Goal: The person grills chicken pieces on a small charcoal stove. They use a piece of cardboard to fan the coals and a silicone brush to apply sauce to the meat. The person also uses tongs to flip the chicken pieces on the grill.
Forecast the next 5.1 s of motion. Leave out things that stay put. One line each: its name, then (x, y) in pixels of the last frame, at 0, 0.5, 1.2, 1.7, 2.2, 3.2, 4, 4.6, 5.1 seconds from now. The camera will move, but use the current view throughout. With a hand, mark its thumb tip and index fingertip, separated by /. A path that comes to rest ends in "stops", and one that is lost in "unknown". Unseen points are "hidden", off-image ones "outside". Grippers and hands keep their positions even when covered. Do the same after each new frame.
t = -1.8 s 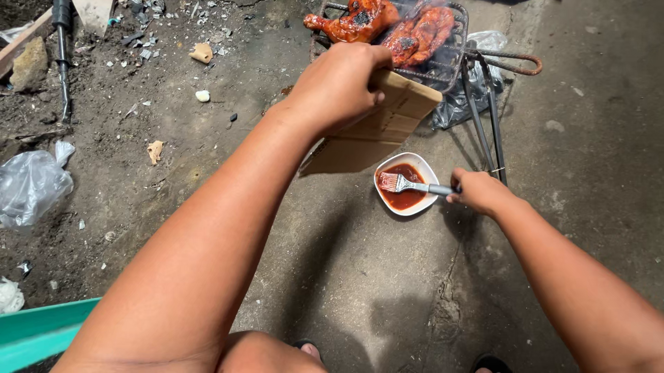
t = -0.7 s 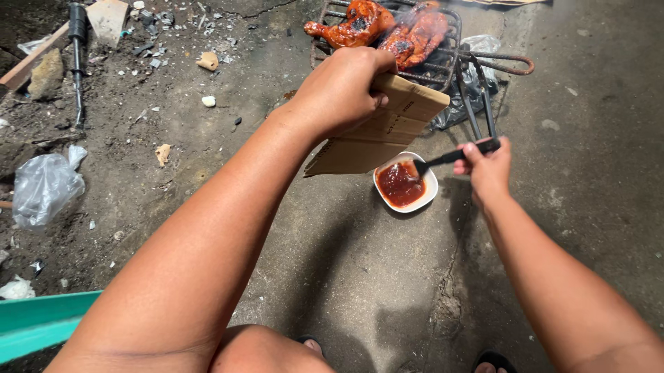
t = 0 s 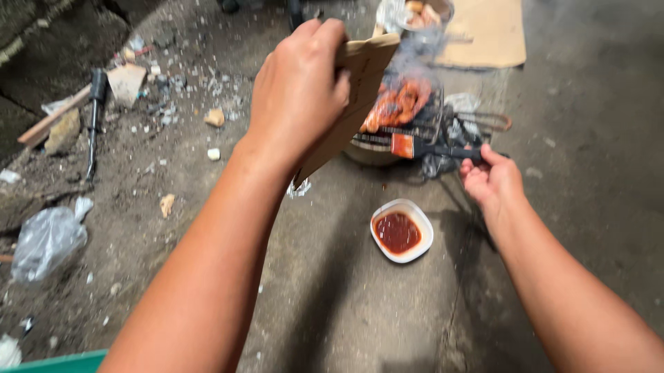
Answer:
folded brown cardboard piece: (355, 98) (331, 60) (335, 70) (346, 79) (364, 125) (356, 120) (327, 85) (302, 79) (294, 72)
black-handled silicone basting brush: (444, 151) (432, 97) (476, 36) (446, 69) (448, 138) (452, 161) (436, 68) (406, 34) (394, 36)
left hand: (341, 70)/(334, 47) (312, 39)/(303, 17) (317, 50)/(310, 29) (330, 55)/(324, 36) (357, 95)/(360, 71) (346, 84)/(337, 59) (307, 55)/(298, 38) (280, 48)/(272, 31) (271, 41)/(262, 26)
right hand: (486, 147)/(478, 149) (460, 75)/(476, 75) (489, 21)/(507, 18) (448, 59)/(464, 55) (476, 122)/(487, 125) (490, 153)/(487, 155) (465, 46)/(485, 41) (411, 25)/(427, 21) (400, 32)/(411, 28)

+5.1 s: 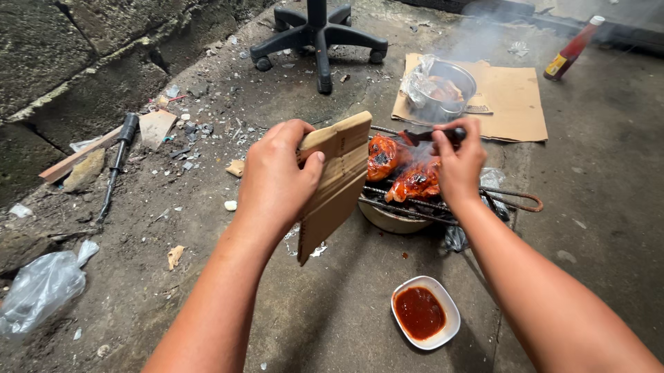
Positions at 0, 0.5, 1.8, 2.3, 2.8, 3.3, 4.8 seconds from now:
folded brown cardboard piece: (336, 181) (326, 186) (410, 307) (394, 256) (285, 174) (284, 172) (316, 185)
black-handled silicone basting brush: (427, 136) (389, 134) (447, 296) (462, 261) (427, 160) (457, 137) (402, 171)
left hand: (317, 152)/(309, 136) (306, 157)/(298, 141) (416, 269)/(424, 251) (399, 213)/(405, 190) (254, 136)/(240, 116) (258, 139)/(248, 121) (296, 148)/(287, 133)
right hand: (434, 134)/(445, 131) (391, 127)/(399, 118) (471, 283)/(481, 287) (505, 256)/(505, 260) (465, 153)/(473, 161) (479, 118)/(501, 118) (414, 162)/(429, 166)

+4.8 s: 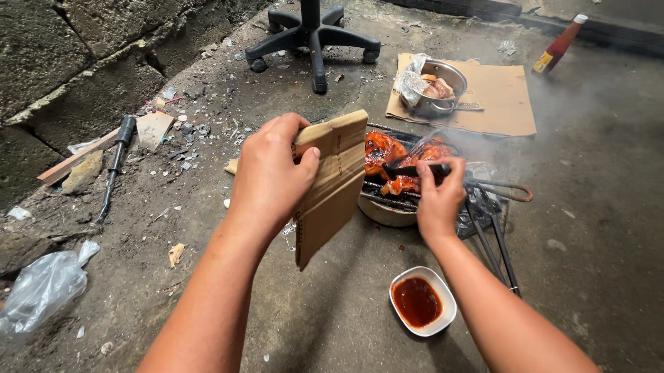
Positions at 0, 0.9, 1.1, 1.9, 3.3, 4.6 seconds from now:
folded brown cardboard piece: (332, 184) (430, 266) (436, 282) (437, 264) (474, 135) (468, 129)
black-handled silicone basting brush: (411, 171) (452, 293) (446, 302) (460, 317) stops
left hand: (313, 149)/(305, 134) (429, 236)/(432, 211) (431, 254)/(437, 229) (436, 231)/(448, 217) (447, 155)/(451, 140) (455, 163)/(459, 149)
right hand: (424, 162)/(439, 166) (482, 280)/(496, 280) (474, 296)/(481, 299) (443, 268)/(433, 249) (463, 192)/(448, 164) (452, 181)/(438, 153)

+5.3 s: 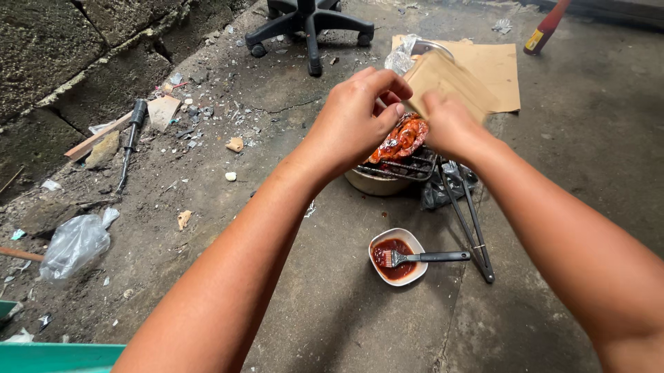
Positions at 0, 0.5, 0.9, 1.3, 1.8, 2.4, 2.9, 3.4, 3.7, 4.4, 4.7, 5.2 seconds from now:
folded brown cardboard piece: (448, 88) (421, 151) (403, 171) (389, 192) (431, 101) (397, 175) (435, 119) (476, 83) (431, 136) (396, 199) (410, 208) (426, 191)
long metal tongs: (468, 220) (468, 220) (468, 220) (468, 220) (468, 220) (468, 220) (468, 220) (468, 220) (468, 220) (468, 220) (468, 220) (483, 203)
left hand: (397, 104)/(404, 94) (401, 104)/(405, 93) (401, 106)/(405, 94) (405, 106)/(409, 95) (405, 109)/(411, 97) (403, 113)/(410, 102) (408, 113)/(414, 101) (409, 115)/(417, 102) (414, 121)/(421, 109) (406, 163)/(413, 153) (421, 180)/(433, 170) (423, 162)/(438, 148)
right hand: (429, 138)/(420, 105) (423, 154)/(406, 130) (426, 160)/(410, 142) (420, 163)/(408, 149) (444, 128)/(436, 99) (421, 155)/(403, 134) (448, 133)/(441, 107) (454, 134)/(440, 108) (441, 141)/(433, 113) (454, 184)/(446, 169) (471, 234)/(461, 224) (471, 236)/(467, 223)

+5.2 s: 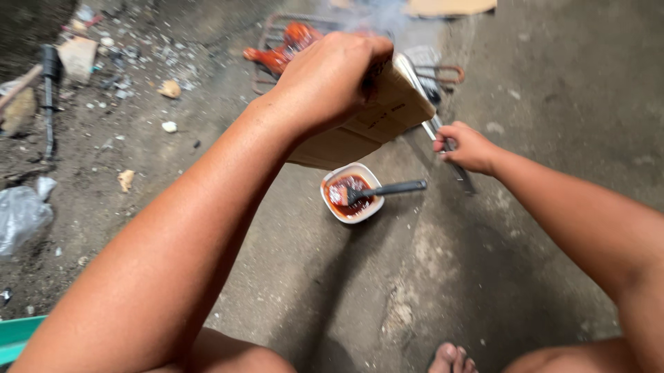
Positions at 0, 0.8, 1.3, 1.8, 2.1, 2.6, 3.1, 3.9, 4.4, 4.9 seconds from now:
folded brown cardboard piece: (368, 119) (263, 68) (264, 70) (266, 65) (268, 70) (264, 68) (258, 66) (264, 70) stops
long metal tongs: (434, 126) (364, 71) (366, 60) (361, 55) (366, 54) (396, 12) (378, 38) (412, 16) (381, 53) (389, 71)
sauce-glazed chicken piece: (336, 61) (336, 61) (331, 48) (339, 43) (343, 42) outside (333, 39) (334, 58) (340, 61) (344, 59)
left hand: (362, 84)/(377, 63) (229, 24)/outside (234, 28)/outside (234, 26)/outside (238, 30)/outside (237, 28)/outside (229, 26)/outside (244, 35)/outside (241, 38)/outside (247, 36)/outside
right hand: (441, 162)/(436, 149) (434, 110)/(444, 63) (450, 93)/(437, 53) (436, 76)/(417, 56) (438, 75)/(419, 53) (447, 53)/(460, 35) (436, 65)/(436, 74) (461, 69)/(457, 29) (419, 75)/(431, 87) (424, 82)/(431, 93)

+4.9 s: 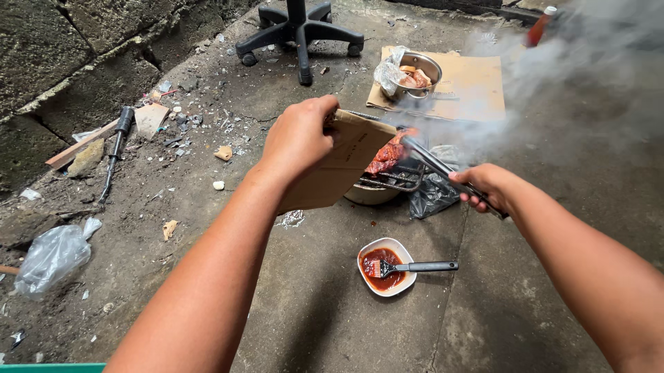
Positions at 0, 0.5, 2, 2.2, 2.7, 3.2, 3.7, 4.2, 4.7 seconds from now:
folded brown cardboard piece: (338, 162) (339, 162) (331, 150) (329, 156) (324, 152) (316, 138) (311, 141) stops
long metal tongs: (451, 176) (473, 161) (456, 142) (432, 147) (421, 151) (418, 148) (396, 155) (397, 151) (399, 150)
left hand: (332, 135)/(335, 107) (329, 135)/(336, 110) (314, 128)/(325, 103) (313, 130)/(323, 106) (307, 126)/(317, 103) (296, 114)/(306, 88) (293, 115)/(300, 89) stops
right hand: (452, 177)/(458, 187) (490, 158)/(472, 149) (473, 142)/(456, 136) (445, 144)/(436, 145) (438, 148)/(423, 143) (434, 158)/(422, 137) (405, 163)/(396, 141) (411, 155)/(405, 138) (412, 157)/(405, 135)

